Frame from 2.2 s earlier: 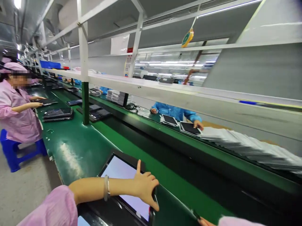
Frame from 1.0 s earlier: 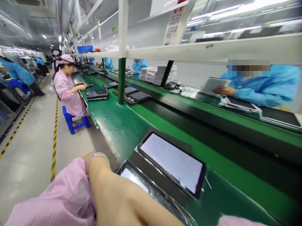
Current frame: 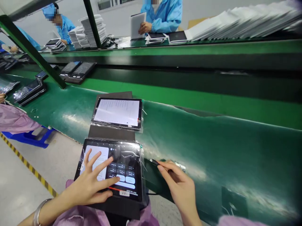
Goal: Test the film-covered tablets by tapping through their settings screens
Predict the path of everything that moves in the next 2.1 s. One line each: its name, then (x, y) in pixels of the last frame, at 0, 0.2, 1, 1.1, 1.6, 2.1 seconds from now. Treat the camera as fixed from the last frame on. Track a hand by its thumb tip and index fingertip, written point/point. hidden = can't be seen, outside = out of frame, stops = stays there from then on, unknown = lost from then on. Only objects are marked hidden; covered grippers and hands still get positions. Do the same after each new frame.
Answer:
left hand: (112, 189)/(119, 179) (121, 197)/(129, 182) (103, 179)/(114, 175) (110, 184)/(119, 178) (114, 185)/(123, 167) (121, 204)/(132, 186)

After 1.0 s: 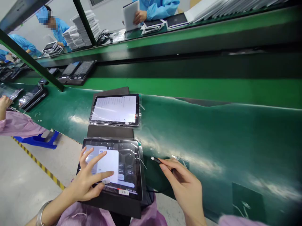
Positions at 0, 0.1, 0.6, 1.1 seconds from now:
left hand: (101, 178)/(112, 174) (109, 183)/(117, 177) (114, 184)/(122, 165) (120, 203)/(131, 185)

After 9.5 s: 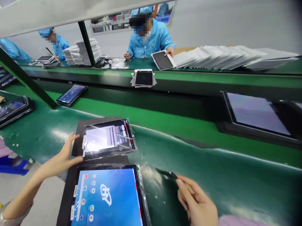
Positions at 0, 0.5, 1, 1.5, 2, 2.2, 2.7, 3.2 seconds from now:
black USB cable: (173, 175) (170, 170) (173, 175) (172, 178) (174, 181) (174, 182) (173, 184) (177, 187)
left hand: (82, 153)/(80, 136) (115, 145)/(118, 131) (117, 159)/(121, 156) (104, 130)/(102, 126) (139, 142)/(146, 134) (143, 140)/(149, 136) (141, 141)/(148, 134) (143, 142)/(148, 137)
right hand: (177, 181)/(174, 178) (170, 133)/(169, 134) (163, 138)/(159, 137) (161, 137)/(156, 137) (162, 138)/(157, 137) (162, 138)/(157, 138) (160, 137)/(157, 137) (163, 138)/(159, 139)

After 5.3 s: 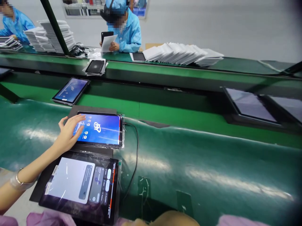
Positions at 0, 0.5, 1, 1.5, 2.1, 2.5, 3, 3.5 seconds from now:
left hand: (83, 126)/(87, 120) (94, 143)/(101, 141) (96, 191)/(98, 192) (96, 186)/(100, 179) (74, 167)/(81, 166) (61, 173)/(72, 165) (116, 167)/(121, 154) (125, 126)/(124, 116)

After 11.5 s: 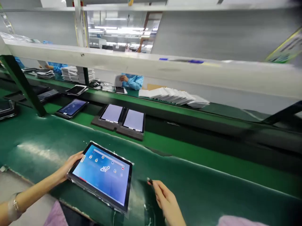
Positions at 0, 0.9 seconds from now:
black USB cable: (150, 181) (136, 185)
film-covered black tablet: (102, 174) (96, 179)
left hand: (84, 152)/(86, 152) (77, 166)/(75, 155)
right hand: (153, 183)/(149, 188) (126, 178)/(123, 179)

